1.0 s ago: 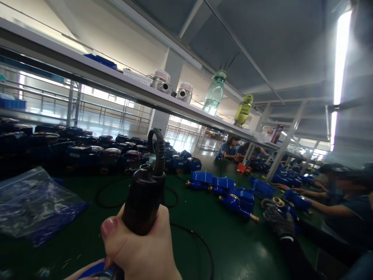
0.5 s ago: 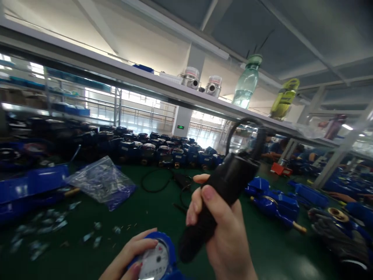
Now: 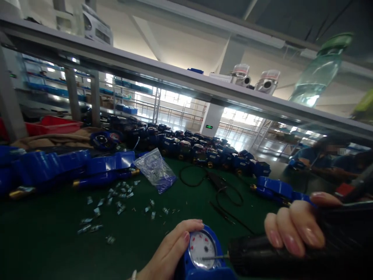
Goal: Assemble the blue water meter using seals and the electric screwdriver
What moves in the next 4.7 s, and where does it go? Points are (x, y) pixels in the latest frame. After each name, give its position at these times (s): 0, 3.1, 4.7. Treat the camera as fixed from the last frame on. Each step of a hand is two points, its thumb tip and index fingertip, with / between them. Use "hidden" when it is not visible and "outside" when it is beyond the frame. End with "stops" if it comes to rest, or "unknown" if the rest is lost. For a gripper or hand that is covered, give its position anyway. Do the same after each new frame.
black electric screwdriver: (303, 249) (221, 216) hidden
blue water meter with dial and LCD: (205, 261) (205, 273) outside
left hand: (187, 231)/(200, 229) (197, 243)/(195, 225) (189, 239)/(198, 227)
right hand: outside/(320, 202) (194, 199)/(199, 214) unknown

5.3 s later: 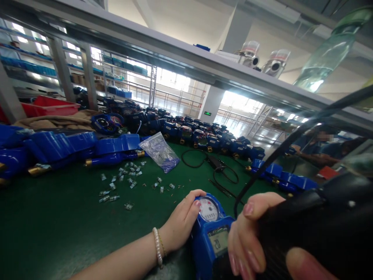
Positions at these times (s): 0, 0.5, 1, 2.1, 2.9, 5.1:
black electric screwdriver: (303, 233) outside outside outside (372, 252) (236, 194)
blue water meter with dial and LCD: (213, 233) (216, 237) (205, 233) (203, 233) (202, 233) hidden
left hand: (198, 200)/(205, 196) (199, 197)/(204, 195) (199, 195)/(194, 192) stops
right hand: (270, 226)/(254, 219) outside/(352, 204) (342, 227)/(320, 211) (353, 246)/(312, 224) (347, 239)/(322, 250) (224, 242)/(219, 240)

